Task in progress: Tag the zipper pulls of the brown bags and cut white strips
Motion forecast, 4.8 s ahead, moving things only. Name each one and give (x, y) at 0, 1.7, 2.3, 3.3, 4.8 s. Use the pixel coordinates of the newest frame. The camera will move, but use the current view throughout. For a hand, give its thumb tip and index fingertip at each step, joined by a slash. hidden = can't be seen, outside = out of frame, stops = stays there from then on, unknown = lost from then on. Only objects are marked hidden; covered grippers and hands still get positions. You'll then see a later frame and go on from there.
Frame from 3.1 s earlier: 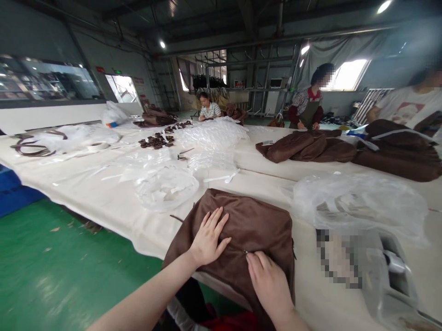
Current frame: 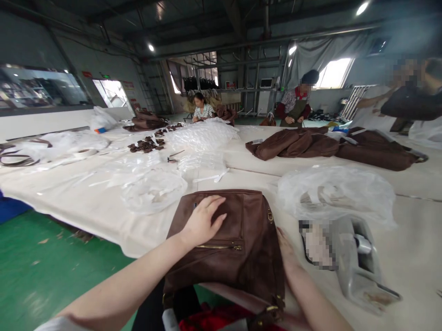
brown leather shoulder bag: (228, 241) (218, 222) stops
white wrapping strip: hidden hidden (302, 213) (303, 215) (344, 207)
left hand: (224, 215)/(226, 201) (213, 220)/(210, 199) (213, 222)/(209, 201) (212, 223)/(207, 202) unknown
right hand: (267, 238)/(262, 229) (300, 194)/(304, 192) (312, 212)/(313, 211) (311, 223)/(308, 225) (343, 232)/(341, 225)

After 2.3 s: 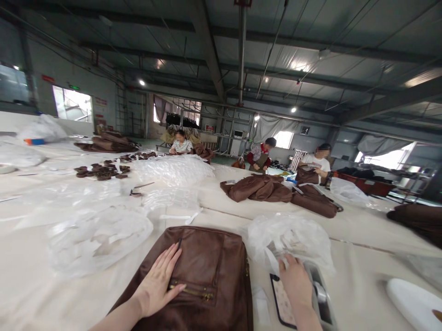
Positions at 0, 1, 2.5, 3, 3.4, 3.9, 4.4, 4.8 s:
white wrapping strip: (274, 262) (275, 264) (304, 254) (267, 300) outside outside outside outside
right hand: (282, 261)/(282, 259) (282, 273)/(279, 275) (307, 280)/(304, 274) unknown

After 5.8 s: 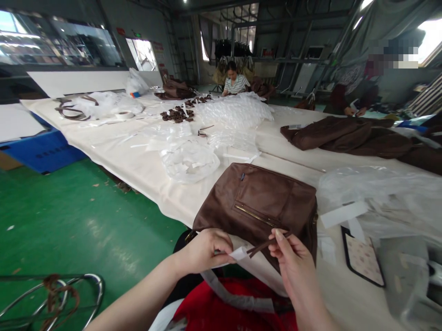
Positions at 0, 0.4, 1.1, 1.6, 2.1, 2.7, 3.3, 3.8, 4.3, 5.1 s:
white wrapping strip: (236, 255) (242, 262) (226, 264) (239, 255) (231, 260) (253, 238) (264, 230) (269, 226) stops
left hand: (237, 261)/(235, 266) (243, 274)/(238, 271) (247, 257)/(242, 260) (249, 251)/(240, 260) (249, 244)/(245, 249) (263, 231)/(260, 236) (266, 229)/(263, 233) (270, 225)/(269, 228) (266, 225)/(266, 228) (265, 224)/(264, 227)
right hand: (277, 233)/(274, 233) (271, 233)/(269, 234) (257, 244)/(251, 246) (271, 248)/(265, 236) (283, 238)/(277, 227) (280, 236)/(273, 228) (278, 237)/(274, 233) (273, 235)/(269, 235) (268, 226)/(268, 234) (267, 228)/(266, 233)

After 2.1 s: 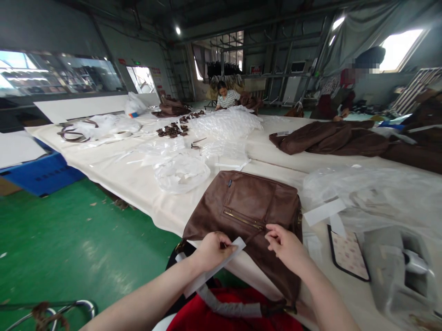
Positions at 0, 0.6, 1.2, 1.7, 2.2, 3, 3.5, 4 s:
white wrapping strip: (218, 265) (241, 242) (251, 234) (255, 229) (253, 230) (254, 229) (254, 231) (231, 256)
left hand: (235, 248)/(232, 253) (249, 235)/(248, 240) (252, 232)/(251, 237) (256, 228)/(256, 231) (253, 228)/(254, 231) (251, 227)/(251, 230) (253, 243)/(254, 239) (254, 231)/(250, 242)
right hand: (267, 239)/(263, 230) (265, 238)/(260, 231) (263, 239)/(261, 236) (259, 238)/(256, 239) (253, 229)/(255, 238) (252, 230)/(253, 236) (255, 231)/(257, 241) (254, 228)/(254, 236)

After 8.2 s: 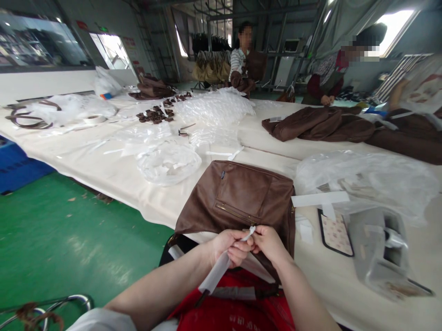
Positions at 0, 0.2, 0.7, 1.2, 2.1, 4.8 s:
brown leather shoulder bag: (240, 205) (240, 205) (240, 205) (240, 205) (240, 205) (179, 180)
white wrapping strip: (221, 267) (224, 271) (250, 229) (223, 273) (248, 264) hidden
left hand: (252, 239)/(246, 245) (250, 233)/(249, 244) (243, 244)/(249, 239) (250, 234)/(245, 241) (231, 229)/(234, 240) unknown
right hand: (246, 232)/(246, 239) (246, 230)/(247, 238) (251, 228)/(251, 241) (248, 233)/(248, 241) (256, 229)/(254, 237) (265, 165)/(248, 163)

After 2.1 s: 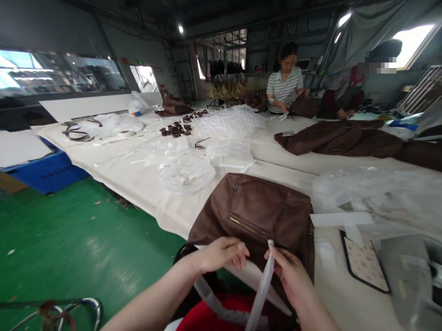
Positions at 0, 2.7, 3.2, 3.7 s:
brown leather shoulder bag: (256, 221) (214, 193) outside outside
white wrapping strip: (264, 285) hidden outside hidden
right hand: (272, 247)/(269, 255) (285, 182)/(267, 179) unknown

